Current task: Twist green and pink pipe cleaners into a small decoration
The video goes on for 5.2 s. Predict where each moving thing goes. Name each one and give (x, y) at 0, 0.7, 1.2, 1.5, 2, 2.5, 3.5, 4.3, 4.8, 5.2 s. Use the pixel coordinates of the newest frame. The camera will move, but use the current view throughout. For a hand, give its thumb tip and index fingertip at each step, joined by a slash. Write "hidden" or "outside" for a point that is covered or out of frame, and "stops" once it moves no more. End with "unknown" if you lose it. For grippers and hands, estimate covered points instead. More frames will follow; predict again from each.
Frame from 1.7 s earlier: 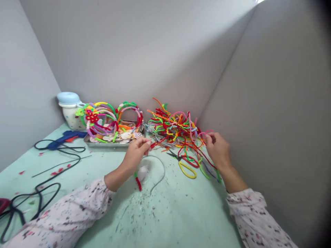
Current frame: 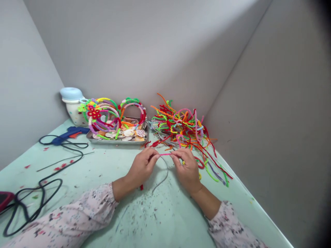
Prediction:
pink pipe cleaner: (168, 154) (174, 151) (172, 151) (173, 149) (173, 156) (177, 151) stops
left hand: (159, 155)/(160, 159) (167, 163)/(166, 166) (166, 163)/(164, 170) (162, 163)/(159, 169) (163, 170)/(159, 174) (159, 166)/(155, 170) (160, 150)/(162, 166) (168, 168)/(166, 171) (169, 166)/(167, 171) (171, 166)/(171, 171)
right hand: (173, 156)/(171, 153) (171, 157)/(168, 159) (170, 158)/(169, 161) (168, 157)/(170, 163) (172, 157)/(173, 160) (176, 152)/(177, 156) (175, 152)/(174, 157) (175, 153)/(176, 156) (176, 151)/(176, 155) (172, 155)/(172, 157)

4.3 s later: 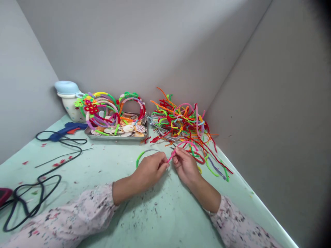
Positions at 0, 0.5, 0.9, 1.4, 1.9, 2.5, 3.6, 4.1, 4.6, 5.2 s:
left hand: (168, 164)/(166, 167) (170, 161)/(167, 167) (171, 162)/(172, 167) (172, 167)/(169, 173) (169, 163)/(170, 168) (168, 161)/(171, 165) (167, 173)/(176, 161) (168, 157)/(170, 154) (166, 160)/(174, 163) (164, 167)/(169, 160)
right hand: (175, 148)/(177, 152) (176, 147)/(177, 151) (173, 151)/(173, 153) (177, 148)/(178, 154) (176, 148)/(178, 154) (179, 148)/(178, 145) (180, 147)/(182, 153) (174, 151)/(172, 154) (177, 149)/(176, 153) (174, 150)/(177, 156)

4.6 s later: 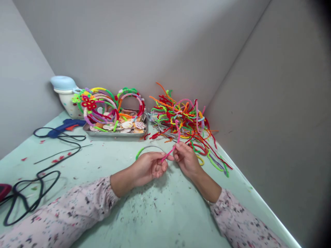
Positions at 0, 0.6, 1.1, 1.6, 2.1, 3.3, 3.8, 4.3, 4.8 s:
pink pipe cleaner: (175, 144) (177, 140) (171, 149) (165, 159) (166, 165) (163, 172) stops
left hand: (165, 155)/(173, 158) (164, 163)/(168, 156) (167, 151)/(166, 153) (159, 139)/(157, 144) (159, 139)/(157, 142) (158, 138)/(156, 138) (154, 136)/(152, 136) (155, 135)/(152, 139) (153, 134)/(152, 135)
right hand: (176, 144)/(176, 149) (173, 146)/(177, 151) (171, 149)/(174, 154) (163, 162)/(168, 166) (166, 166)/(169, 171) (162, 175)/(165, 178) stops

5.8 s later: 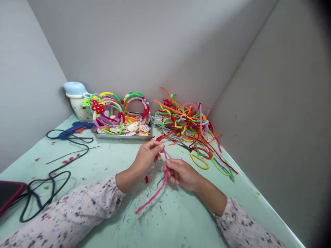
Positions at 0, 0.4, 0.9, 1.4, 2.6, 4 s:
pink pipe cleaner: (166, 178) (180, 173) (184, 175) (180, 178) (175, 171) (171, 172)
left hand: (165, 145)/(163, 148) (164, 145)/(163, 147) (165, 144)/(165, 147) (165, 144)/(164, 146) (158, 136)/(157, 140) (163, 139)/(162, 142)
right hand: (166, 160)/(164, 171) (171, 158)/(173, 168) (173, 158)/(176, 169) (171, 159)/(172, 170) (173, 166)/(176, 174) (168, 165)/(169, 175)

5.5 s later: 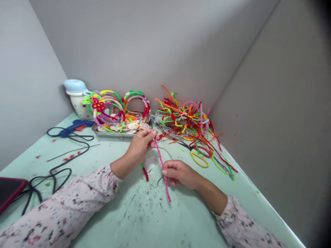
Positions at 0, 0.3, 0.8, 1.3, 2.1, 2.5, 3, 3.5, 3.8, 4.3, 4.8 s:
pink pipe cleaner: (163, 167) (162, 167) (186, 131) (188, 132) (191, 139) (191, 138) (198, 137) (201, 138) (198, 138) (194, 139) (188, 142)
gray headband partly wrapped in green and red: (160, 148) (160, 148) (160, 148) (160, 148) (160, 148) (160, 148) (160, 148) (158, 149) (170, 152) (170, 156) (170, 157)
left hand: (159, 132)/(157, 134) (155, 134)/(153, 133) (172, 148)/(171, 154) (178, 163)/(173, 164) (173, 157)/(168, 163) (171, 156)/(167, 162) (155, 139)/(156, 142) (153, 151)/(150, 152) (170, 155)/(166, 154) (169, 159)/(167, 158) (170, 160)/(167, 160)
right hand: (162, 172)/(166, 177) (162, 174)/(165, 178) (179, 147)/(179, 152) (181, 145)/(182, 149) (186, 143)/(188, 146) (186, 142)/(187, 146) (185, 145)/(185, 147) (186, 145)/(187, 147) (182, 149)/(183, 150) (176, 152)/(176, 153) (173, 154)/(173, 155)

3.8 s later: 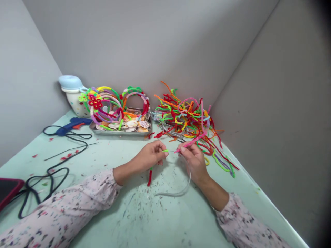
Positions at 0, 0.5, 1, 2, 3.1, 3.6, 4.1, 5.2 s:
pink pipe cleaner: (199, 136) (195, 137) (189, 140) (183, 129) (180, 129) (176, 135) (171, 138) (166, 122)
gray headband partly wrapped in green and red: (170, 151) (170, 155) (170, 156) (170, 157) (170, 158) (171, 159) (172, 160) (175, 153)
left hand: (171, 153)/(166, 153) (169, 157)/(167, 157) (170, 159)/(167, 158) (169, 159)/(166, 160) (168, 160)/(165, 161) (168, 160)/(165, 162) (169, 161)/(167, 164) (179, 156)/(174, 159)
right hand: (183, 147)/(183, 148) (176, 151)/(177, 151) (173, 153)/(174, 153) (171, 154)/(172, 155) (171, 155)/(172, 157) (172, 153)/(172, 156) (171, 154)/(172, 156) (179, 150)/(178, 153)

